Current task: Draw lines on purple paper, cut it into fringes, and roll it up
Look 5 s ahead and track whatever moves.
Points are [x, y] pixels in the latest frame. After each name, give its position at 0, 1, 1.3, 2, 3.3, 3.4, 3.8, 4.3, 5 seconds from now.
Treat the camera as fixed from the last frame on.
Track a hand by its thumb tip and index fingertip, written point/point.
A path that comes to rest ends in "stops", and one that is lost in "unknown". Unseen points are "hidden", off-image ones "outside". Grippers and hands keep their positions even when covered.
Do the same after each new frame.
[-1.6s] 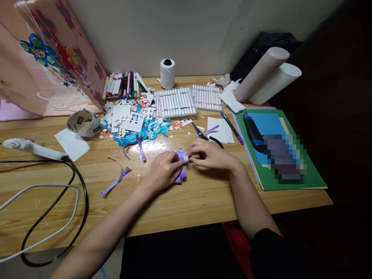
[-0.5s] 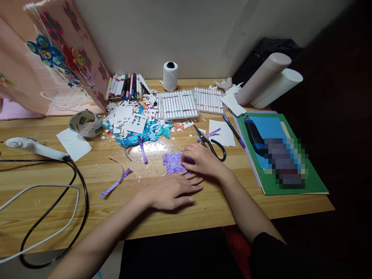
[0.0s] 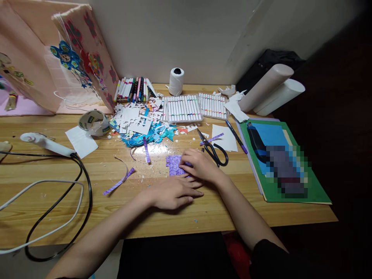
purple paper strip: [147, 152] [145, 154] [149, 146] [176, 163] hidden hidden hidden hidden hidden
left hand: [194, 201]/[208, 196] [145, 140]/[145, 138] [139, 136]/[141, 137] [174, 158]/[169, 162] [167, 161]/[167, 161] [166, 163]/[167, 163] [167, 167]/[168, 168] [169, 168]/[170, 171] [171, 167]/[169, 174]
right hand: [181, 165]/[181, 167] [179, 166]/[181, 169] [179, 166]/[180, 167] [180, 164]/[176, 164] [178, 169]/[174, 171] [177, 169]/[174, 172] [177, 170]/[174, 172] [177, 170]/[175, 170] [177, 175]/[173, 170]

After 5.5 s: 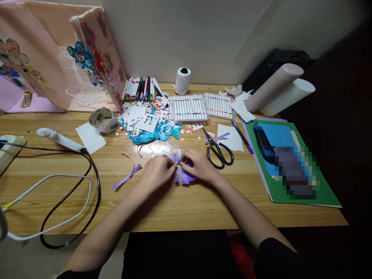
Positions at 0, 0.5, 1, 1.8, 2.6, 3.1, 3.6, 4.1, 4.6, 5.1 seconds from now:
left hand: [175, 165]/[174, 173] [176, 164]/[174, 168] [174, 164]/[173, 169] [178, 166]/[177, 169] [183, 168]/[180, 168] [183, 165]/[180, 166] [182, 165]/[180, 166] [181, 165]/[181, 165] [182, 165]/[180, 167] [184, 165]/[179, 168]
right hand: [183, 163]/[182, 164] [184, 162]/[182, 163] [184, 169]/[182, 169] [187, 167]/[184, 168] [187, 170]/[183, 162] [187, 172]/[186, 166] [188, 170]/[186, 167] [190, 167]/[183, 164] [188, 161]/[188, 164] [188, 158]/[187, 160]

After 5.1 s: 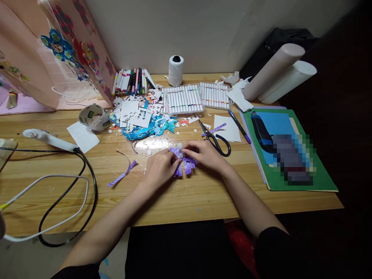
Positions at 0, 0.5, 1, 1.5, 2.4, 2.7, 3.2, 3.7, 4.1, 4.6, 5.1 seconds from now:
left hand: [180, 160]/[175, 162] [178, 159]/[175, 162] [176, 159]/[175, 163] [176, 159]/[175, 163] [180, 162]/[181, 162] [184, 162]/[183, 162] [183, 160]/[182, 163] [184, 160]/[182, 163] [184, 161]/[183, 161] stops
right hand: [183, 152]/[182, 154] [186, 159]/[184, 160] [185, 159]/[182, 159] [185, 160]/[183, 162] [188, 160]/[188, 160] [188, 161]/[188, 161] [191, 170]/[188, 159] [190, 158]/[191, 159] [190, 155]/[184, 151] [190, 155]/[187, 154] [194, 161]/[191, 162]

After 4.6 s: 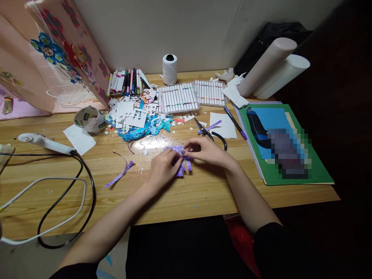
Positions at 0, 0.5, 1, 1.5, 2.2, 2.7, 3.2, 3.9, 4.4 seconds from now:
purple woven paper mat: [182, 162] [183, 162] [178, 156] stops
left hand: [182, 158]/[180, 160] [183, 160]/[181, 160] [192, 176]/[201, 174] [194, 191]/[207, 181] [192, 192]/[206, 182] [191, 192]/[206, 182] [190, 193]/[205, 182] [189, 186]/[203, 179] [188, 187]/[200, 179]
right hand: [186, 154]/[183, 152] [190, 159]/[188, 160] [190, 158]/[192, 159] [183, 160]/[183, 157] [180, 158]/[178, 157] [181, 158]/[176, 157] [183, 154]/[181, 157] [187, 158]/[187, 159] [184, 158]/[185, 160]

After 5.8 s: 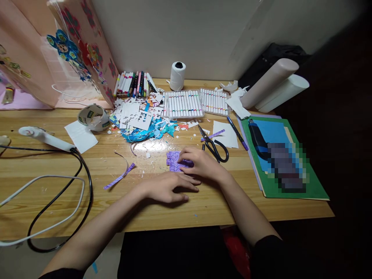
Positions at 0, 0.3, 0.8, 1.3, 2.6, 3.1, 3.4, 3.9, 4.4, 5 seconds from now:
left hand: [188, 200]/[203, 193] [189, 200]/[202, 192] [190, 197]/[203, 190] [189, 195]/[200, 191] [191, 195]/[200, 191] [191, 195]/[201, 192] [191, 193]/[200, 190] [191, 191]/[199, 188] [191, 191]/[199, 188] [189, 195]/[200, 192]
right hand: [183, 165]/[180, 165] [186, 162]/[183, 163] [185, 164]/[186, 167] [185, 163]/[186, 167] [186, 163]/[185, 165] [191, 165]/[188, 165] [184, 163]/[186, 164] [182, 163]/[183, 162] [182, 162]/[183, 162] [179, 164]/[178, 162]

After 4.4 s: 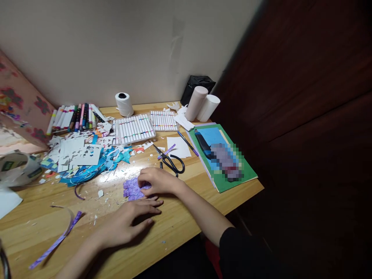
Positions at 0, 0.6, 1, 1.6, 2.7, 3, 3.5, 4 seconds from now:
purple woven paper mat: [135, 191] [136, 191] [136, 192] [145, 195] stops
purple paper strip: [58, 240] [58, 240] [58, 240] [56, 245] [136, 176] [135, 177] [131, 199] [131, 197]
left hand: [153, 220]/[162, 213] [150, 226]/[162, 217] [150, 228]/[162, 219] [100, 238]/[107, 235] [120, 176]/[125, 189] [125, 180]/[125, 194] [127, 224]/[127, 201] [128, 201]/[127, 203]
right hand: [142, 190]/[143, 189] [140, 193]/[138, 192] [140, 193]/[137, 195] [80, 218]/[87, 215] [151, 173]/[154, 174] [141, 183]/[133, 172] [137, 196]/[135, 198] [139, 201]/[139, 204]

